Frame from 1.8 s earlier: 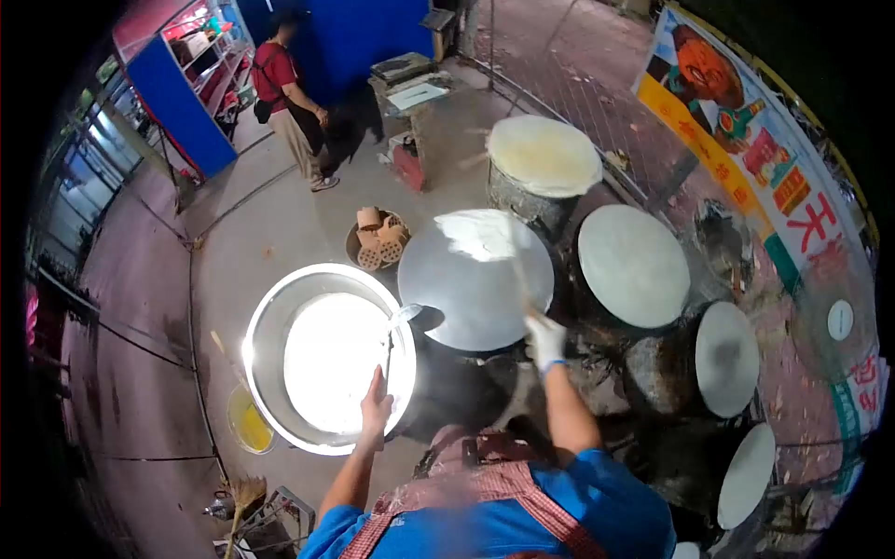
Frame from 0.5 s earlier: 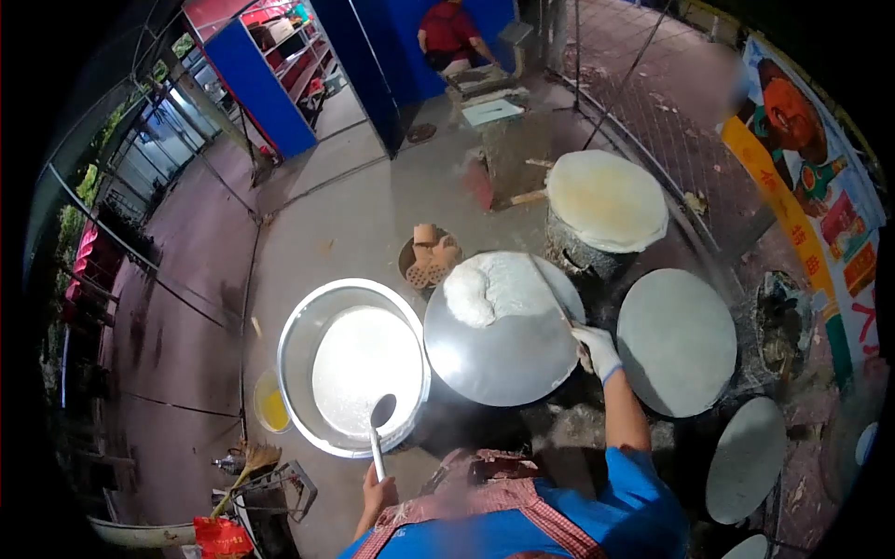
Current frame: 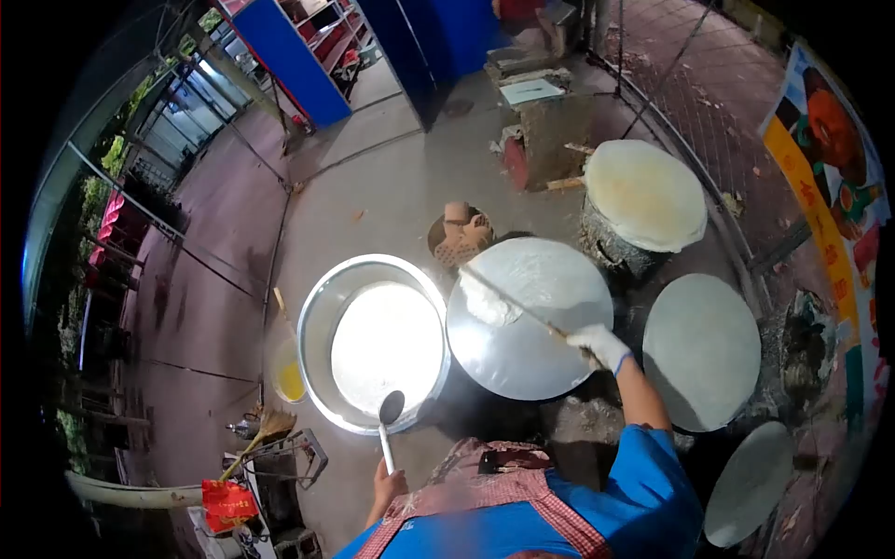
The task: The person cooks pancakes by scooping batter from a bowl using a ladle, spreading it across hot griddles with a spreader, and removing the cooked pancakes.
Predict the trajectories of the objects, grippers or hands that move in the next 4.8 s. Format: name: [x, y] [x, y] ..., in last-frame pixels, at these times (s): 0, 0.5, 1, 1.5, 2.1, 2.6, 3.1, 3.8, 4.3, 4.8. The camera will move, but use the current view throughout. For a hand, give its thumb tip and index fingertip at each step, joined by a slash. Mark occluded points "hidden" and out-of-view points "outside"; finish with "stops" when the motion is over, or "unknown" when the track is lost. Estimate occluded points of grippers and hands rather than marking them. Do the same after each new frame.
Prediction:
metal ladle with white handle: [385, 436] [380, 443] [376, 456] [354, 461] [318, 468] [343, 472] [368, 462] [385, 463] [373, 448] [403, 397]
long wooden batter spreader: [524, 312] [512, 340] [532, 353] [583, 408] [518, 423] [488, 408] [548, 416] [595, 344] [547, 380] [592, 358]
left hand: [402, 473]/[389, 454] [399, 479]/[387, 464] [399, 491]/[386, 476] [366, 494]/[361, 480] [325, 496]/[324, 481] [342, 501]/[337, 508] [363, 497]/[369, 481] [382, 496]/[382, 501] [366, 471]/[359, 481] [400, 417]/[389, 429]
right hand: [576, 343]/[579, 351] [582, 356]/[578, 358] [599, 355]/[593, 355] [631, 438]/[627, 433] [504, 470]/[518, 463] [500, 449]/[514, 441] [543, 451]/[553, 445] [588, 369]/[586, 369] [550, 425]/[554, 418] [587, 417]/[598, 407]

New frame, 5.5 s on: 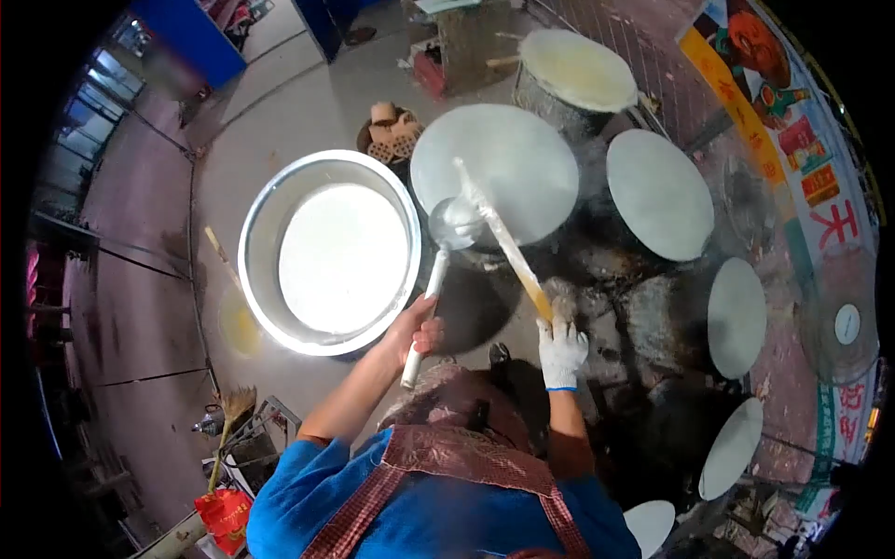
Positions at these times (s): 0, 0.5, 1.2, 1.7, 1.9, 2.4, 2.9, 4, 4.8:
metal ladle with white handle: [439, 273] [491, 308] [679, 418] [709, 405] [701, 405] [705, 401] [701, 408] [677, 482] [362, 324]
long wooden batter spreader: [506, 243] [644, 274] [674, 521] [713, 454] [727, 421] [756, 405] [767, 556] outside [422, 278]
large thin round pancake: [731, 447] [731, 447] [731, 447] [731, 447] [731, 447] [736, 443] [755, 507] outside hidden
left hand: [428, 294]/[443, 302] [458, 330]/[451, 353] [673, 413]/[669, 425] [705, 401]/[702, 406] [698, 400]/[689, 404] [704, 398]/[696, 400] [698, 402]/[692, 408] [673, 477]/[664, 486] [367, 343]/[369, 330]
right hand: [543, 319]/[557, 306] [620, 333]/[626, 341] [642, 537]/[635, 539] [679, 489]/[681, 494] [700, 466]/[709, 467] [737, 459]/[738, 459] [741, 548]/[741, 546] outside [467, 295]/[479, 284]

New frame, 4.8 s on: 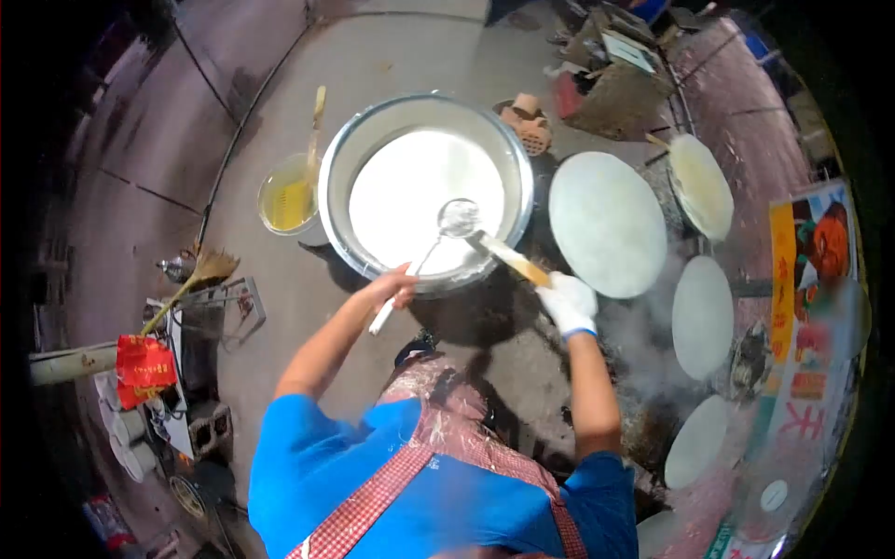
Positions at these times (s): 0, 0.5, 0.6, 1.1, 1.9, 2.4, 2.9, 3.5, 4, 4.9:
metal ladle with white handle: [421, 261] [411, 262] [414, 223] [449, 85] [664, 492] [650, 539] [686, 535] [681, 490] [675, 491] [680, 483]
long wooden batter spreader: [510, 257] [477, 277] [494, 261] [554, 204] [594, 521] outside outside outside [650, 549] outside
left hand: [417, 282]/[422, 271] [418, 241]/[411, 255] [418, 212]/[409, 229] [423, 117]/[430, 110] [667, 484]/[662, 488] [649, 537]/[657, 537] [679, 526]/[692, 533] [678, 475]/[685, 483] [669, 481]/[678, 483] [671, 486]/[679, 477]
right hand: [543, 296]/[554, 292] [511, 330]/[524, 330] [523, 328]/[535, 323] [562, 273]/[560, 270] [556, 547]/[550, 547] outside [627, 558]/[624, 557] outside/[634, 558] outside/[623, 557] outside

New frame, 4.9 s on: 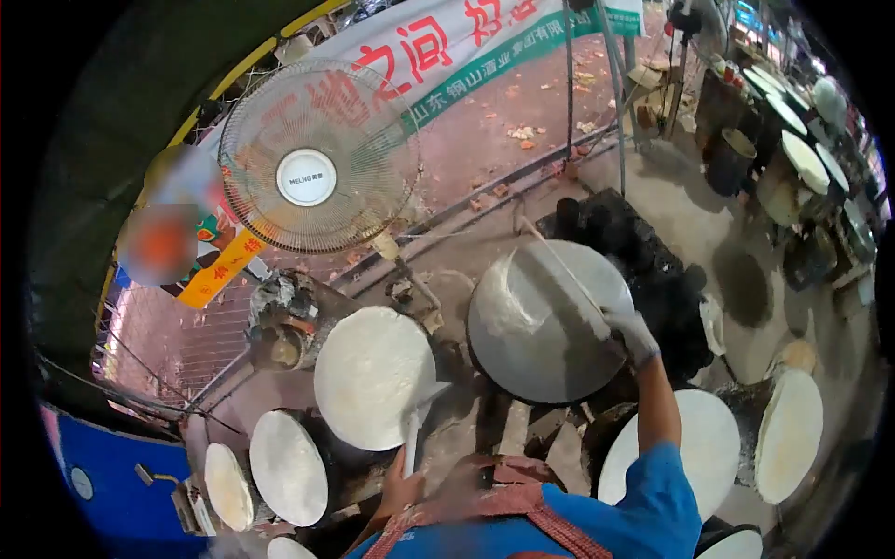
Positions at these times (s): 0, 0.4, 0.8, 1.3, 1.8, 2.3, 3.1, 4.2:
metal ladle with white handle: [414, 430] [411, 443] [403, 455] [379, 468] [353, 474] [359, 474] [387, 466] [412, 414]
long wooden batter spreader: [571, 277] [555, 328] [551, 351] [604, 420] [534, 429] [535, 410] [618, 298] [619, 366]
left hand: [420, 472]/[407, 446] [418, 486]/[405, 461] [415, 495]/[398, 471] [382, 501]/[372, 474] [355, 511]/[348, 482] [362, 509]/[358, 483] [387, 503]/[387, 481] [408, 434]/[399, 445]
right hand: [603, 333]/[597, 331] [604, 345]/[599, 338] [617, 354]/[612, 353] [650, 467]/[647, 462] [526, 480]/[540, 467] [536, 449]/[545, 441] [621, 346]/[620, 350] [616, 409]/[618, 403]

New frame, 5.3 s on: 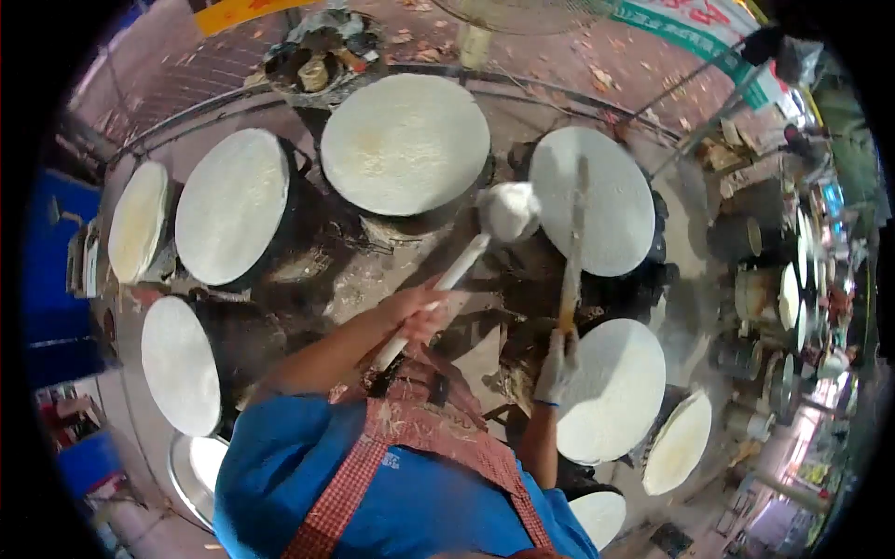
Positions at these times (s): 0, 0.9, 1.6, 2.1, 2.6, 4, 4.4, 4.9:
metal ladle with white handle: [459, 268] [279, 371] [293, 371] [286, 392] [255, 444] [200, 465] [236, 516] [263, 521]
long wooden batter spreader: [573, 259] [447, 292] [342, 231] [377, 44] [167, 121] [119, 194] [175, 450] [237, 495]
large thin round pancake: [406, 144] [406, 144] [406, 144] [412, 102] [302, 70] [140, 226] stops
left hand: [446, 290]/[452, 292] [273, 392]/[284, 384] [292, 397]/[290, 414] [291, 415]/[295, 436] [270, 460]/[267, 461] [211, 478]/[205, 460] [247, 519]/[243, 514] [252, 515]/[258, 521]
right hand: [561, 333]/[572, 324] [476, 366]/[492, 355] [420, 217]/[413, 195] [455, 85]/[460, 77] [218, 54]/[225, 44] [134, 207]/[143, 192] [161, 421]/[160, 413] [234, 485]/[230, 470]

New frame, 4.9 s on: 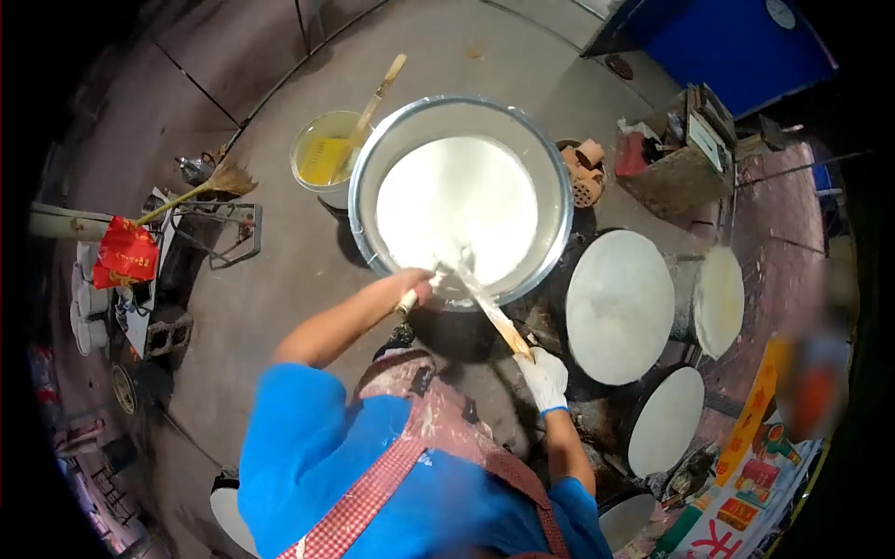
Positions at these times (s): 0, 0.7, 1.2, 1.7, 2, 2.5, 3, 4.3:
metal ladle with white handle: [424, 284] [503, 40] [565, 264] [625, 493] [625, 554] [639, 530] [655, 519] [621, 487]
long wooden batter spreader: [489, 306] [606, 209] [567, 333] [576, 509] outside outside [629, 544] [633, 536]
left hand: [437, 267]/[428, 278] [454, 125]/[468, 78] [538, 270]/[536, 276] [623, 486]/[620, 500] [626, 549]/[621, 557] [632, 521]/[644, 526] [644, 513]/[657, 512] [601, 494]/[612, 482]
right hand: [520, 353]/[532, 352] [583, 321]/[590, 306] [546, 401]/[538, 399] [542, 540]/[539, 534] outside outside [599, 554]/[597, 552] [597, 554]/[598, 550]

